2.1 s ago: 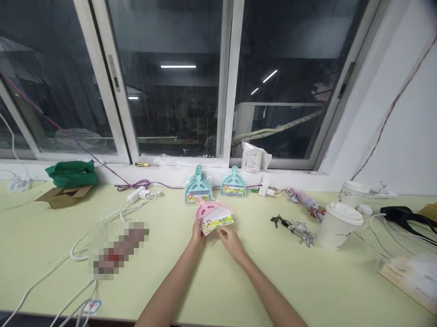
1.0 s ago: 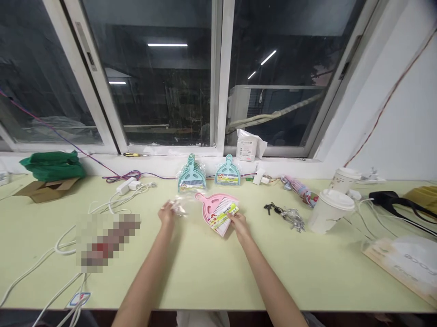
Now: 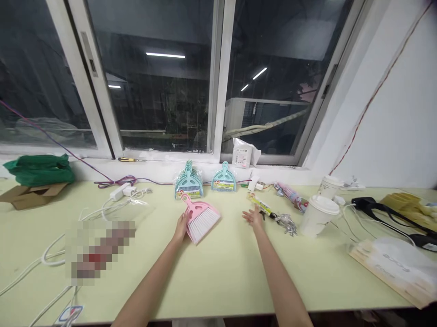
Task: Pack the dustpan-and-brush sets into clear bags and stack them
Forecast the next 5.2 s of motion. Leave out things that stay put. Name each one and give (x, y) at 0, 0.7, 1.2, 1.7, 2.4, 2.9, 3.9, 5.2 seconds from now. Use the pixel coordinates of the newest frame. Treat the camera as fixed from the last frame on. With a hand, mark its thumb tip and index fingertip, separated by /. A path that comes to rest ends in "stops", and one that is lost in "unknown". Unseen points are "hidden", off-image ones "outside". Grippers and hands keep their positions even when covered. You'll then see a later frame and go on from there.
pink dustpan: (200, 219) (210, 227) (209, 227) (207, 224) (184, 224) (197, 230) (225, 231) (205, 215)
pink hand brush: (199, 217) (208, 223) (212, 221) (211, 221) (232, 229) (223, 232) (224, 232) (204, 215)
colorful label card: (243, 215) (266, 211) (266, 211) (266, 211) (266, 211) (266, 211) (266, 211) (220, 212)
left hand: (189, 211)/(192, 211) (202, 213)/(207, 212) (206, 215)/(209, 206) (207, 224)/(208, 207) (174, 220)/(168, 214) (183, 226)/(181, 226) (204, 228)/(208, 231) (203, 214)/(203, 209)

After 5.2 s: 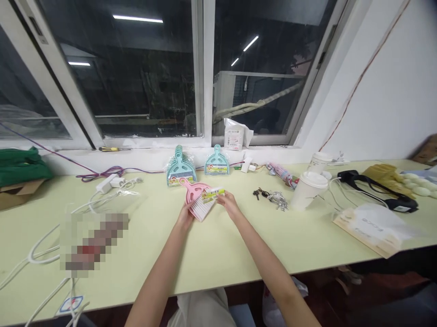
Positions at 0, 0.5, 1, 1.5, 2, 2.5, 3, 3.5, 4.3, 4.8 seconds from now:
pink dustpan: (199, 198) (204, 199) (205, 198) (206, 198) (206, 197) (214, 196) (207, 206) (200, 211) (204, 205) (211, 203)
pink hand brush: (198, 198) (203, 197) (204, 197) (205, 197) (204, 196) (212, 195) (205, 206) (197, 210) (202, 205) (209, 202)
colorful label card: (213, 194) (208, 204) (210, 200) (214, 200) (212, 200) (220, 199) (215, 207) (206, 210) (210, 204) (218, 202)
clear plastic bag: (109, 205) (109, 205) (109, 205) (109, 205) (116, 202) (178, 208) (172, 206) (171, 205) (183, 195) (169, 205)
left hand: (196, 198)/(196, 193) (205, 207)/(200, 194) (207, 204)/(201, 193) (180, 194)/(176, 191) (132, 201)/(132, 202) (186, 213)/(185, 198) (178, 215)/(176, 214) (171, 209)/(170, 210) (178, 201)/(181, 201) (179, 211)/(186, 207)
right hand: (217, 191)/(217, 190) (216, 200)/(223, 188) (212, 201)/(216, 196) (215, 201)/(217, 196) (215, 201)/(216, 196) (222, 199)/(223, 195) (219, 207)/(217, 203) (209, 211)/(210, 204) (212, 207)/(214, 202) (220, 204)/(220, 199)

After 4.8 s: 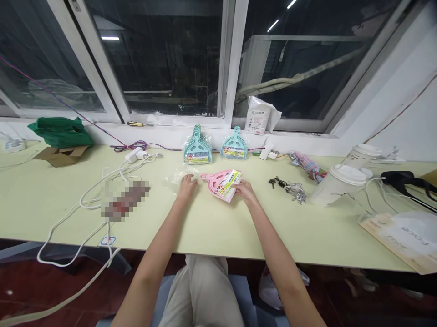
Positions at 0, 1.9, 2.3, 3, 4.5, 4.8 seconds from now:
pink dustpan: (223, 183) (212, 183) (219, 177) (220, 175) (226, 172) (226, 174)
pink hand brush: (221, 183) (211, 181) (218, 175) (218, 173) (225, 170) (224, 172)
colorful label card: (229, 183) (218, 185) (225, 181) (225, 180) (234, 176) (236, 176)
clear plastic bag: (183, 179) (211, 179) (221, 176) (222, 175) (231, 173) (230, 175)
left hand: (192, 187)/(198, 184) (202, 175)/(205, 174) (213, 179)/(217, 178) unknown
right hand: (231, 186)/(232, 181) (221, 186)/(223, 183) (226, 182)/(230, 179) (225, 183)/(228, 179) (231, 182)/(232, 179) (232, 183)/(233, 179)

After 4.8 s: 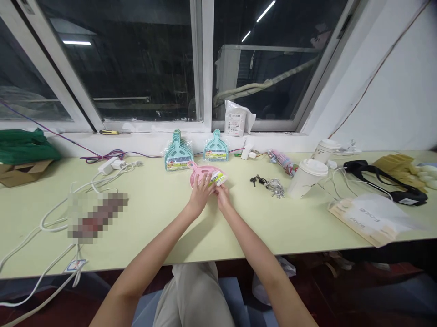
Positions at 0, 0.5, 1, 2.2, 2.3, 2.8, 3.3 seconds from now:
pink dustpan: (207, 178) (200, 182) (207, 177) (195, 180) (197, 180) (203, 181) (195, 185)
pink hand brush: (206, 176) (199, 180) (204, 175) (192, 178) (194, 178) (200, 179) (193, 182)
colorful label card: (217, 179) (216, 181) (211, 184) (201, 187) (202, 187) (207, 188) (197, 189)
clear plastic bag: (208, 179) (200, 183) (208, 179) (197, 182) (199, 182) (204, 184) (196, 185)
left hand: (209, 192)/(215, 184) (210, 185)/(217, 177) (188, 172)/(189, 174) (188, 182)/(190, 179) (190, 183)/(193, 179) (201, 192)/(199, 181) (189, 190)/(192, 184)
right hand: (214, 187)/(215, 182) (211, 189)/(212, 183) (214, 186)/(217, 182) (211, 189)/(213, 187) (209, 189)/(211, 188) (206, 189)/(212, 192) (215, 193)/(212, 181)

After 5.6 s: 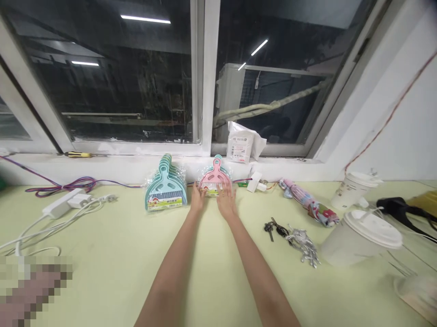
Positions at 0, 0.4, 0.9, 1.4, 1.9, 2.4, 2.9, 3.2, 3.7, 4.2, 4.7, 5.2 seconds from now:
light blue dustpan: (165, 190) (165, 190) (165, 190) (168, 195) (178, 221) (195, 234) (199, 247) (189, 257) (190, 267) (201, 242) (184, 244) (198, 267)
light blue hand brush: (165, 187) (165, 187) (165, 187) (168, 193) (177, 218) (193, 231) (197, 244) (187, 253) (187, 262) (199, 238) (183, 240) (190, 257)
colorful label card: (166, 202) (166, 202) (166, 202) (169, 208) (183, 230) (202, 241) (206, 248) (199, 257) (202, 264) (209, 242) (267, 215) (292, 233)
clear plastic bag: (165, 191) (165, 191) (165, 191) (167, 196) (177, 223) (193, 242) (195, 253) (181, 250) (155, 249) (6, 277) stops
left hand: (206, 190)/(198, 181) (200, 225)/(202, 212) (143, 206)/(134, 196) (156, 211)/(151, 209) (167, 232)/(167, 222) (182, 256)/(176, 232) (172, 245)/(170, 247) (156, 241)/(155, 238) (145, 225)/(141, 228) unknown
right hand: (219, 197)/(217, 185) (216, 213)/(211, 202) (219, 192)/(212, 182) (221, 192)/(214, 181) (204, 218)/(199, 209) (209, 245)/(213, 246) (213, 255)/(219, 247) (210, 259)/(214, 252) (213, 266)/(214, 257) (218, 252)/(219, 247) (251, 226)/(247, 230) (189, 249)/(193, 243)

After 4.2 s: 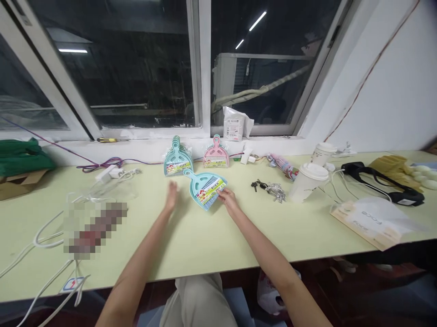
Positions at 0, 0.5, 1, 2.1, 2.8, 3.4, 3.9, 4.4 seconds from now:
light blue dustpan: (206, 188) (195, 191) (205, 199) (190, 187) (179, 200) (215, 199) (214, 198) (202, 192)
light blue hand brush: (204, 186) (194, 189) (199, 197) (204, 193) (233, 196) (215, 204) (211, 200) (199, 189)
colorful label card: (211, 191) (251, 175) (267, 184) stops
right hand: (216, 191)/(217, 190) (239, 178)/(236, 182) (199, 190)/(201, 189) (207, 185)/(210, 185) (225, 191)/(231, 186) (209, 196)/(211, 194) (204, 194)/(205, 191) (199, 182)/(201, 182)

